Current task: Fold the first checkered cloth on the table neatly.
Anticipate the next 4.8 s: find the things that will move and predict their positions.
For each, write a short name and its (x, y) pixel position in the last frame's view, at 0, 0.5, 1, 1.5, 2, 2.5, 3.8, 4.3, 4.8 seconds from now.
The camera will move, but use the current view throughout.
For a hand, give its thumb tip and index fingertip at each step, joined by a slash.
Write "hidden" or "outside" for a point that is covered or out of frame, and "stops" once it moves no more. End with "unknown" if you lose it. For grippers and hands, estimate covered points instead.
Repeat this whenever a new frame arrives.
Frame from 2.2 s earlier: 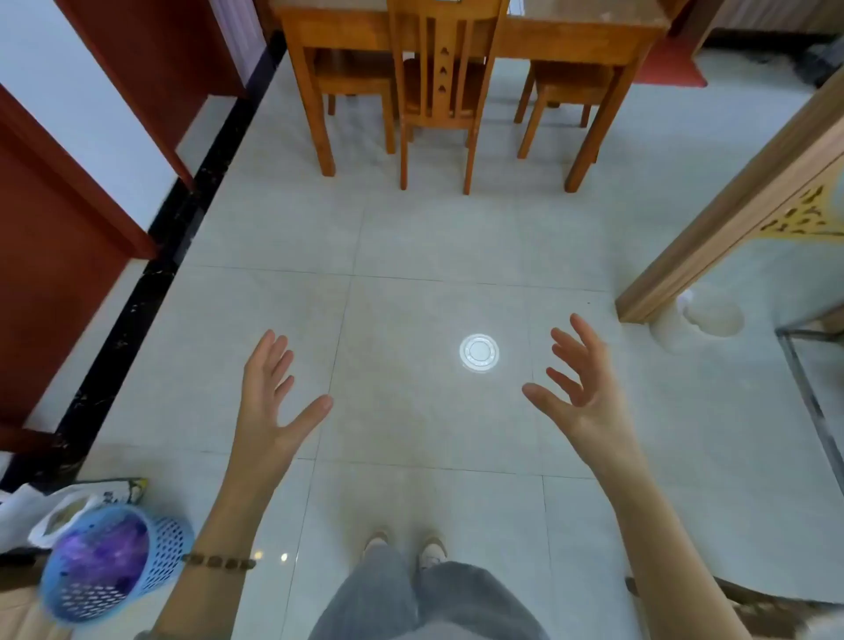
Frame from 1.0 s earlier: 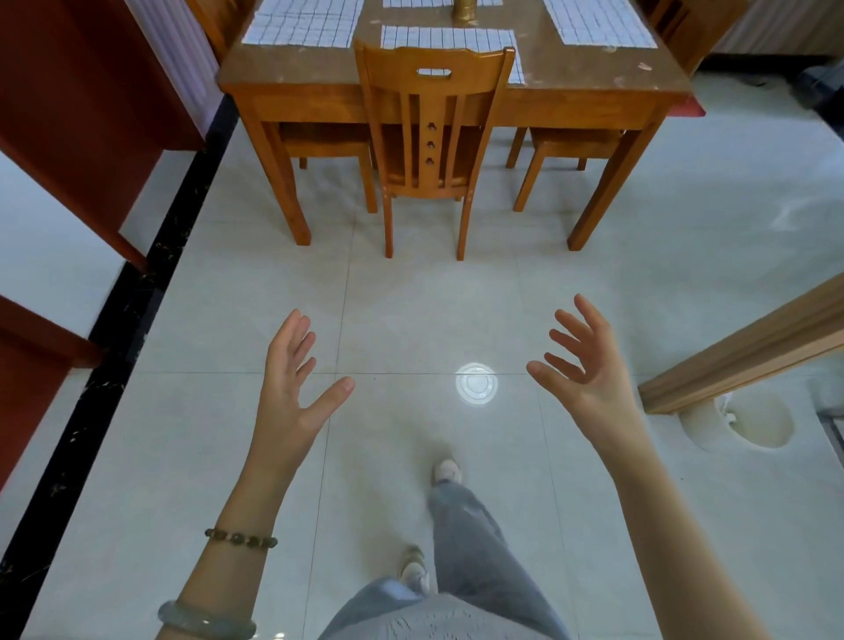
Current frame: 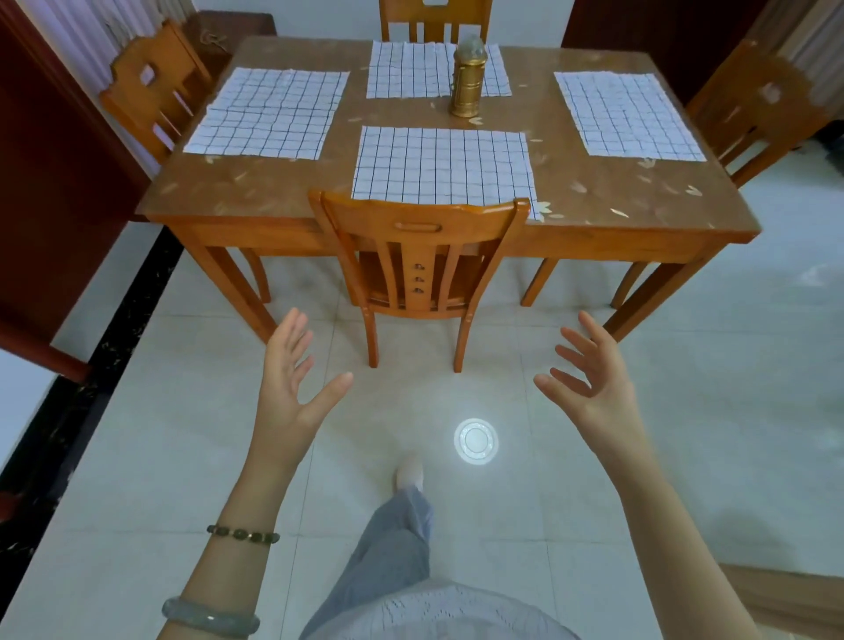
white checkered cloth: (444, 168) (444, 168) (444, 168) (444, 168) (444, 168) (444, 189) (442, 149) (442, 177) (442, 168)
left hand: (353, 373)/(303, 306) (382, 175)/(343, 134) (416, 102)/(385, 65) (416, 93)/(388, 63) (382, 114)/(366, 105) (376, 130)/(357, 127) (365, 98)/(367, 92) unknown
right hand: (533, 371)/(576, 310) (518, 195)/(557, 142) (520, 115)/(545, 76) (509, 97)/(527, 64) (502, 117)/(514, 101) (514, 140)/(520, 142) (520, 103)/(523, 98) (541, 147)/(535, 146) (536, 144)/(533, 144)

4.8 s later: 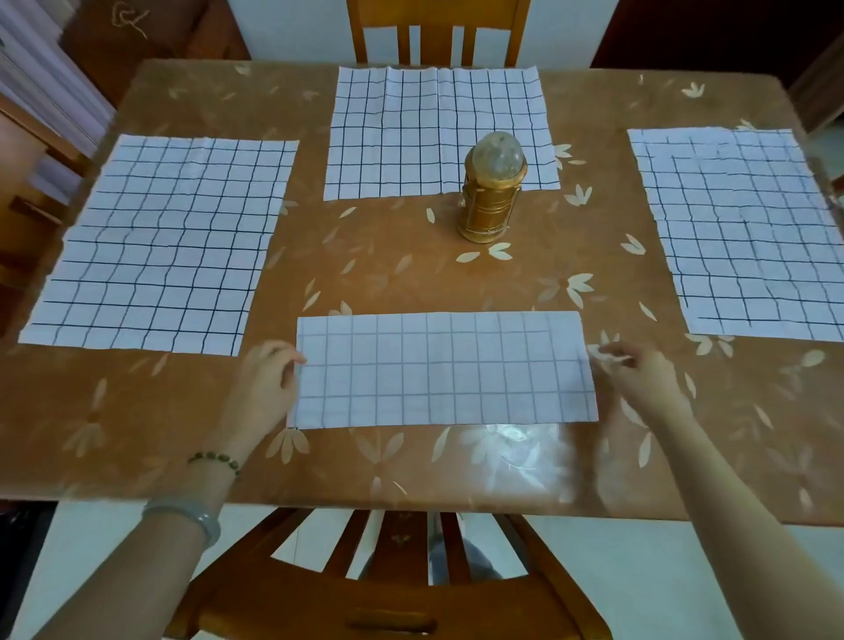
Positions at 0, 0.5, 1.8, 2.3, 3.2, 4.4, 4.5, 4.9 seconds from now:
white checkered cloth: (443, 368) (441, 374) (436, 370) (420, 364) (490, 372) (494, 378) stops
left hand: (288, 372)/(301, 363) (422, 357)/(413, 331) (312, 352)/(310, 350) (314, 307)/(301, 316) (515, 361)/(511, 345) (464, 372)/(441, 335) (463, 373)/(441, 333) (481, 369)/(459, 324)
right hand: (610, 365)/(602, 354) (435, 354)/(443, 335) (459, 376)/(453, 347) (417, 397)/(426, 341) (559, 356)/(561, 367) (477, 352)/(476, 337) (485, 351)/(490, 334) (533, 352)/(542, 334)

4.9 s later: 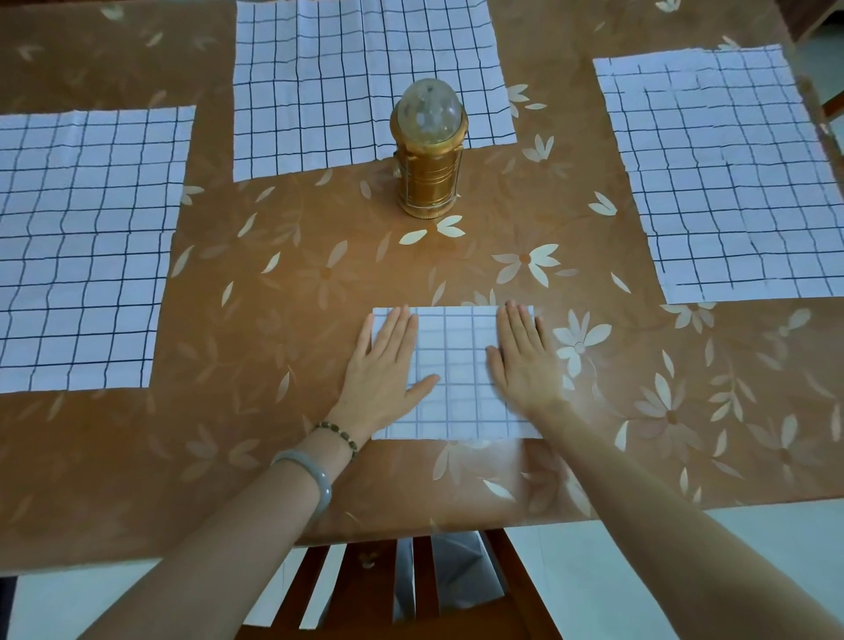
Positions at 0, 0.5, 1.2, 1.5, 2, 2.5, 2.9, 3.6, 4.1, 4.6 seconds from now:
white checkered cloth: (456, 372) (454, 373) (453, 373) (455, 372) (450, 373) (385, 400) (416, 400) (428, 401) stops
left hand: (436, 372)/(408, 320) (404, 355)/(378, 307) (393, 404)/(372, 354) (395, 375)/(358, 352) (398, 391)/(393, 374) (330, 415)/(323, 378) (403, 413)/(404, 357) (417, 379)/(410, 341) (417, 405)/(409, 347) (390, 384)/(403, 347)
right hand: (495, 345)/(504, 319) (496, 345)/(505, 318) (495, 347)/(507, 316) (491, 366)/(470, 348) (451, 407)/(452, 339) (385, 442)/(384, 360) (387, 421)/(397, 354) (465, 378)/(463, 380) (471, 376)/(473, 366) (470, 383)/(459, 356)

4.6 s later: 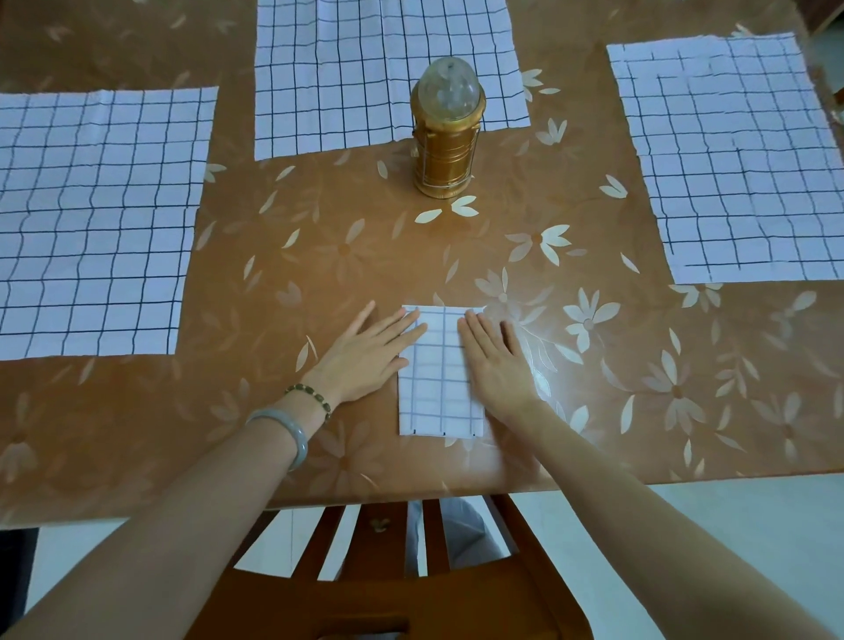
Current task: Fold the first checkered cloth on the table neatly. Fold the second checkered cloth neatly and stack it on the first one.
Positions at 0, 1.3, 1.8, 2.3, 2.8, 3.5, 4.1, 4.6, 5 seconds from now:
white checkered cloth: (442, 371) (442, 371) (448, 371) (576, 378) (689, 400) (671, 401) (661, 400) (671, 383) (671, 383)
left hand: (405, 355)/(418, 321) (430, 390)/(405, 338) (442, 375)/(447, 366) (563, 387)/(572, 370) (659, 408)/(660, 403) (646, 402)/(626, 395) (673, 457)/(642, 362) (506, 462)/(441, 353) outside
right hand: (482, 357)/(471, 332) (473, 396)/(482, 366) (480, 392)/(488, 351) (613, 391)/(611, 385) (720, 412)/(734, 412) (714, 402)/(720, 386) (679, 413)/(683, 374) (578, 476)/(538, 353) outside

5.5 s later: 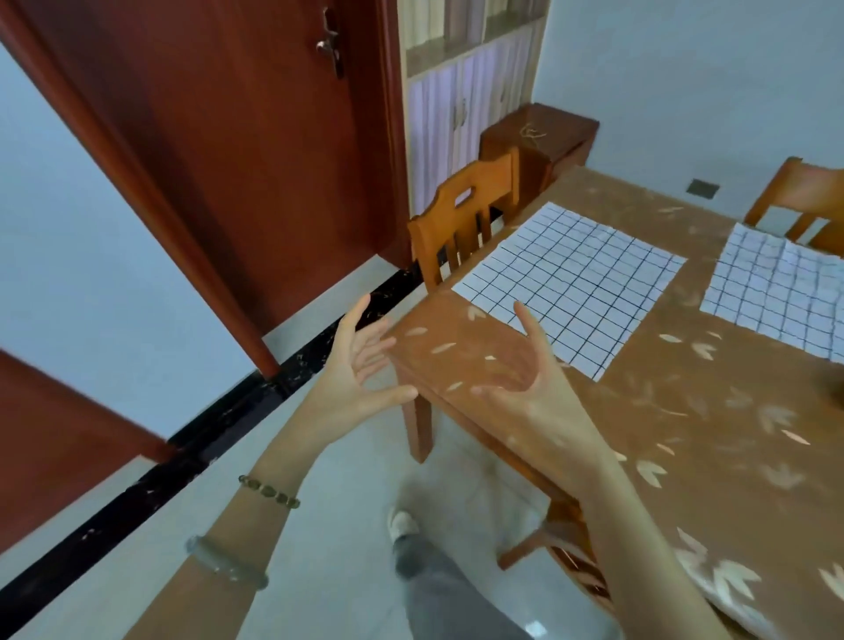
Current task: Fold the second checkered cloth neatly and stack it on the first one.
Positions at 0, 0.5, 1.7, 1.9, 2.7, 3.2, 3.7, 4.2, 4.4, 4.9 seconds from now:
white checkered cloth: (574, 282) (574, 282) (574, 282) (574, 282) (574, 282) (574, 282) (558, 295) (566, 293) (576, 280) (545, 275)
left hand: (424, 391)/(373, 292) (372, 241)/(349, 187) (455, 145)/(487, 114) (483, 149)/(523, 124) (542, 148)/(591, 153) (615, 212)/(640, 216) (659, 252)/(669, 248) (671, 249)/(673, 248) (673, 227)/(680, 224) unknown
right hand: (469, 391)/(514, 297) (410, 251)/(454, 191) (461, 166)/(514, 149) (485, 158)/(538, 148) (518, 175)/(550, 185) (549, 275)/(574, 294) (582, 359)/(598, 380) (593, 357)/(587, 364) (600, 345)/(602, 350) (493, 295)/(501, 282)

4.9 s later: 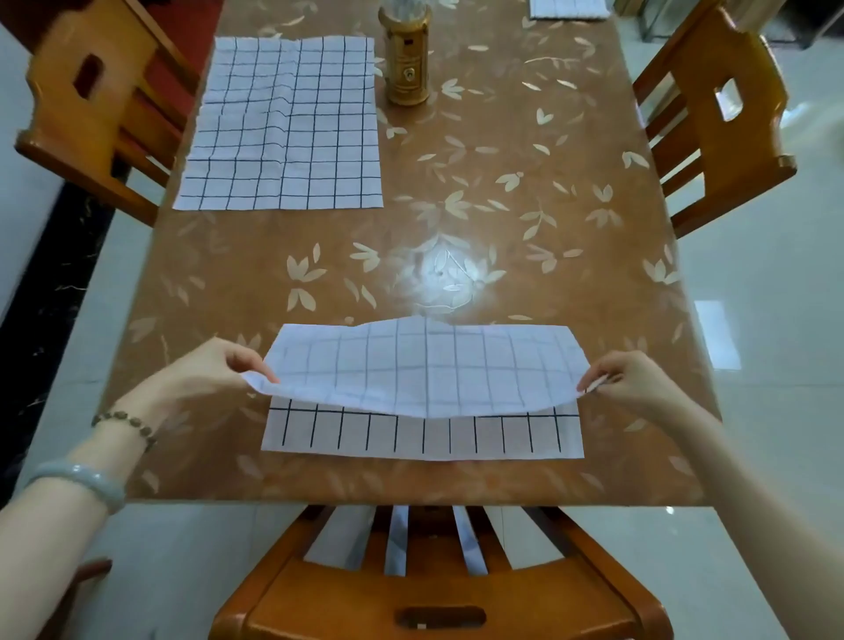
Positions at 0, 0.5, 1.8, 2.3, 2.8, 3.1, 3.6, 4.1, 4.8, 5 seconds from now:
white checkered cloth: (425, 385) (426, 418) (422, 401) (426, 403) (428, 400) (427, 402) (429, 400) (429, 399) (387, 400) (354, 394)
right hand: (604, 389)/(580, 392) (595, 387)/(576, 384) (552, 335)/(557, 336) (556, 344)/(554, 331) (433, 376)/(432, 353) (448, 376)/(459, 350) (549, 356)/(556, 337) (558, 355)/(575, 361) (382, 344)/(387, 347) (347, 347)/(349, 354)

